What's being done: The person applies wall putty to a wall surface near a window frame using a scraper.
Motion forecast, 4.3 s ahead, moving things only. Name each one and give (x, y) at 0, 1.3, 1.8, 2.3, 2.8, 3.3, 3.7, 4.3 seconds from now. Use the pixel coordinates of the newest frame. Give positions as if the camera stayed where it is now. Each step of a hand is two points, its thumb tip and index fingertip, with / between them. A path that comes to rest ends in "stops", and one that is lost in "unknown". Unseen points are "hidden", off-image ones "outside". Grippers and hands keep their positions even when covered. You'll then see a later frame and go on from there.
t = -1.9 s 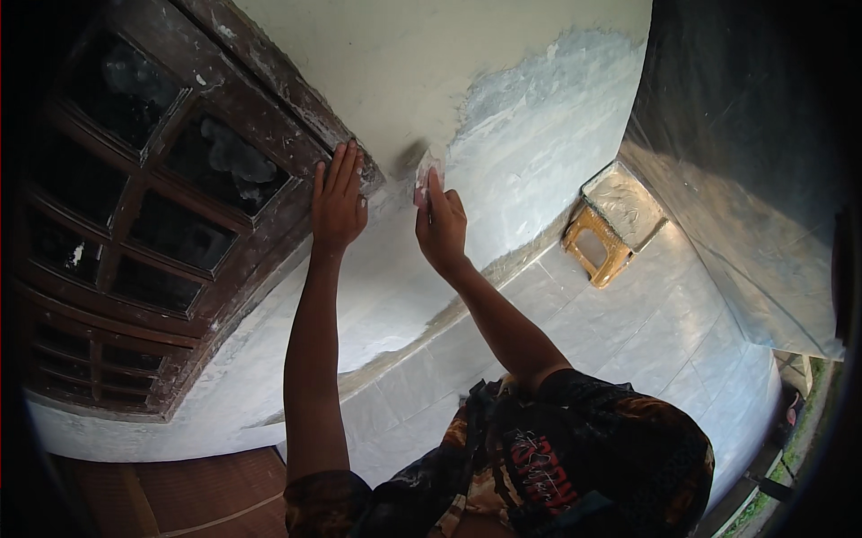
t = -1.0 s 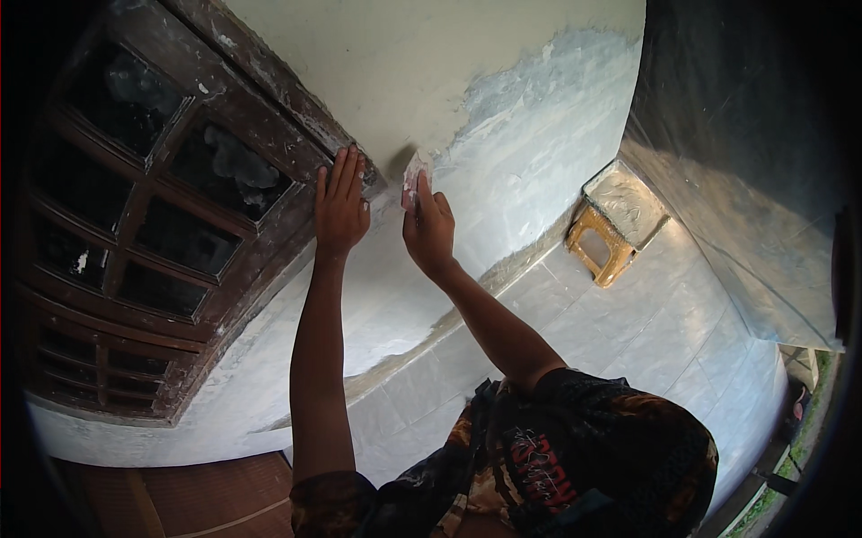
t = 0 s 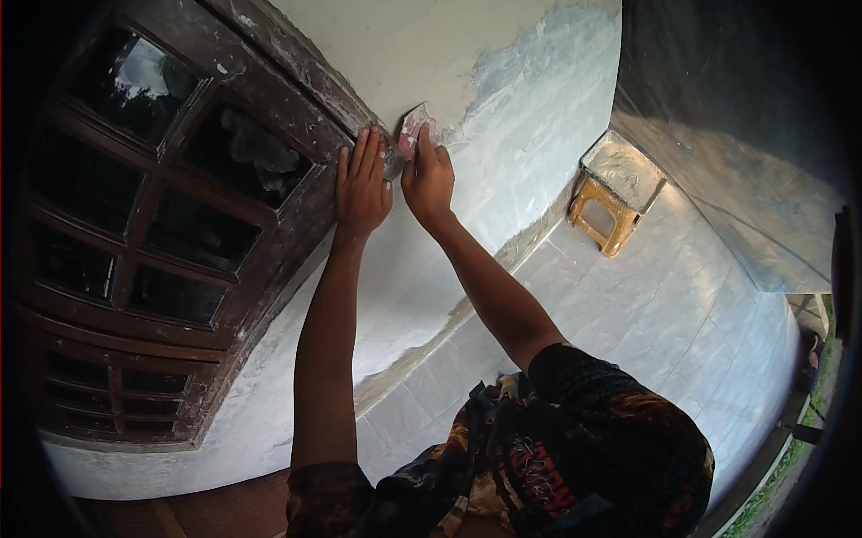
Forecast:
red putty scraper: (416, 130) (387, 162) (390, 154) (391, 162) (369, 189) (455, 123) (479, 123) (463, 204)
left hand: (380, 178)/(379, 140) (357, 221)/(357, 185) (359, 222)/(360, 186) (359, 222)/(358, 186) (354, 224)/(356, 189) (357, 222)/(358, 187) (354, 225)/(355, 188) (364, 223)/(359, 186)
right hand: (414, 162)/(425, 125) (384, 194)/(391, 157) (387, 183)/(397, 148) (391, 195)/(399, 160) (381, 223)/(377, 188) (450, 151)/(462, 123) (461, 147)/(477, 119) (469, 222)/(461, 228)

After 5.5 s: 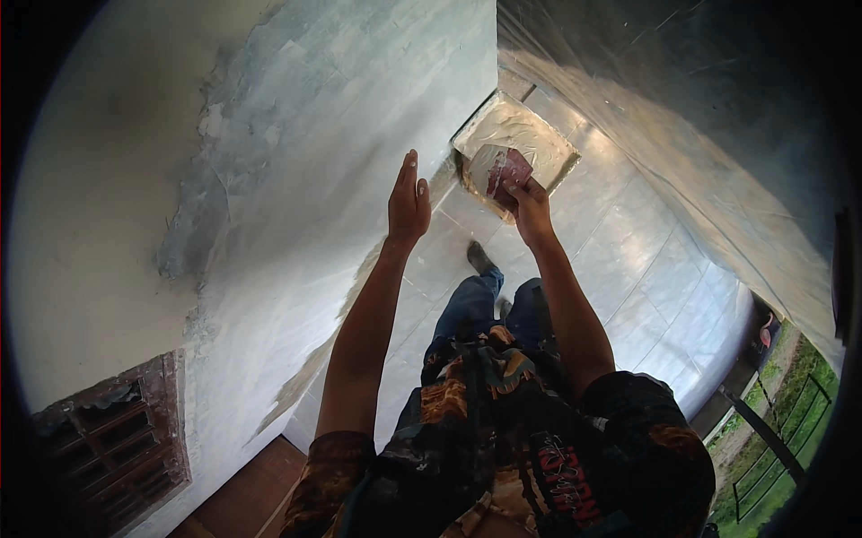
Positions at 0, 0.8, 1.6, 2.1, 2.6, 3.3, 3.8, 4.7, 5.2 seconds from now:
red putty scraper: (506, 174) (494, 141) (481, 151) (482, 150) (464, 136) (339, 253) (252, 258) (203, 244) (204, 261)
left hand: (420, 179)/(413, 151) (463, 164)/(457, 146) (457, 175)/(451, 156) unknown
right hand: (506, 181)/(501, 172) (492, 143)/(500, 144) (475, 151)/(480, 149) (481, 150)/(481, 140) (477, 143)/(472, 123) (357, 264)/(343, 250) (268, 273)/(257, 272) (219, 264)/(200, 248) (221, 276)/(200, 266)

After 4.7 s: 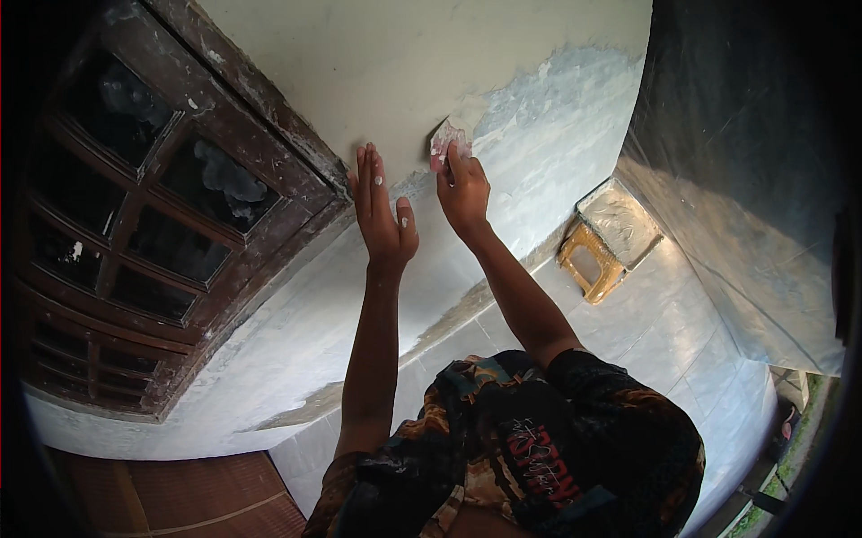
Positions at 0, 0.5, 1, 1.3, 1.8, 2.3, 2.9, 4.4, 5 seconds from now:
red putty scraper: (448, 144) (441, 155) (430, 167) (446, 132) (435, 146) (467, 142) (449, 152) (416, 176) (423, 176)
left hand: (402, 196)/(377, 153) (407, 194)/(383, 149) (417, 194)/(391, 150) (413, 198)/(383, 155) (421, 200)/(391, 157) (415, 209)/(383, 166) (408, 214)/(377, 168) (393, 214)/(358, 164) (393, 207)/(358, 162)
right hand: (442, 171)/(450, 143) (438, 181)/(443, 154) (431, 195)/(430, 165) (444, 160)/(447, 129) (431, 171)/(433, 142) (457, 161)/(469, 136) (437, 175)/(449, 150) (409, 203)/(417, 175) (412, 207)/(426, 176)

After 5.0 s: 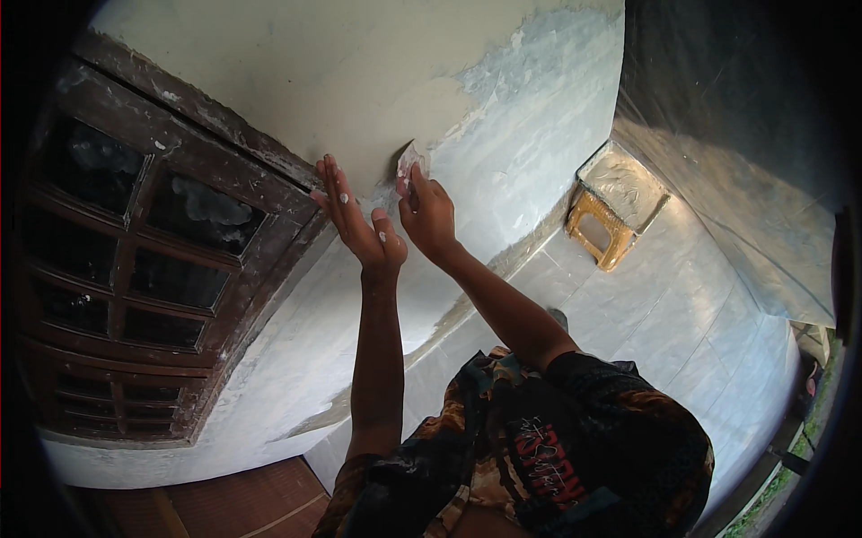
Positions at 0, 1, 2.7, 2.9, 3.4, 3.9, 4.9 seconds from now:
red putty scraper: (411, 167) (420, 158) (433, 159) (443, 124) (431, 127) (409, 145) (426, 115)
right hand: (405, 200)/(414, 166) (413, 188)/(421, 160) (427, 184)/(435, 157) (435, 149)/(443, 126) (424, 154)/(432, 129) (408, 176)/(412, 150) (419, 145)/(426, 122)

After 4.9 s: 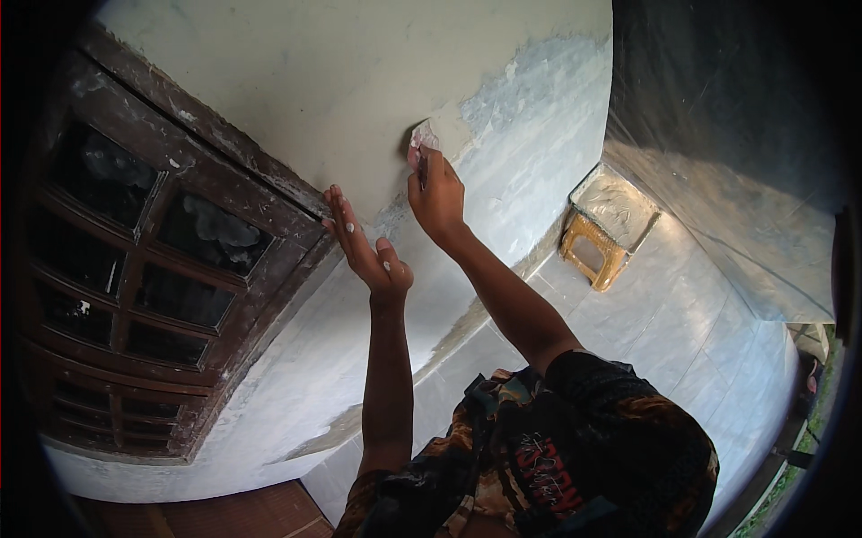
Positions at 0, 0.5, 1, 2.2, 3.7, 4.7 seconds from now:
red putty scraper: (423, 145) (403, 167) (397, 179) (459, 150) (460, 146) (474, 151)
right hand: (417, 174)/(423, 152) (403, 200)/(404, 176) (398, 206)/(400, 186) (453, 167)/(456, 149) (453, 174)/(456, 157) (464, 171)/(477, 149)

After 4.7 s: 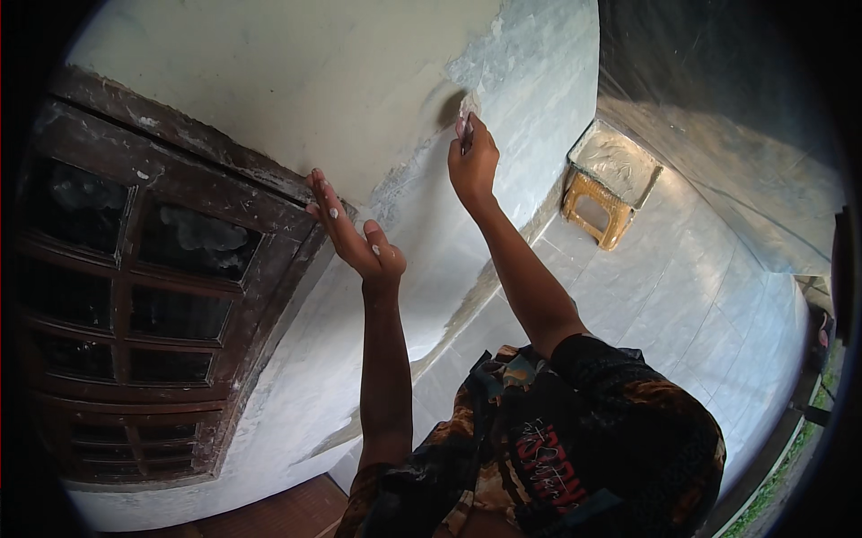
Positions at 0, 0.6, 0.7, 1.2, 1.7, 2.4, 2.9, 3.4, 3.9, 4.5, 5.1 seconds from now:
red putty scraper: (466, 117) (433, 110) (399, 148) (392, 162) (400, 154) (423, 111) (426, 117) (429, 129) (413, 148) (392, 191) (436, 156)
right hand: (458, 139)/(469, 115) (428, 137)/(438, 109) (400, 181)/(406, 150) (396, 199)/(396, 161) (401, 186)/(406, 151) (418, 140)/(430, 107) (422, 146)/(428, 115) (425, 160)/(434, 128) (411, 180)/(416, 147) (397, 223)/(397, 185) (435, 180)/(441, 150)

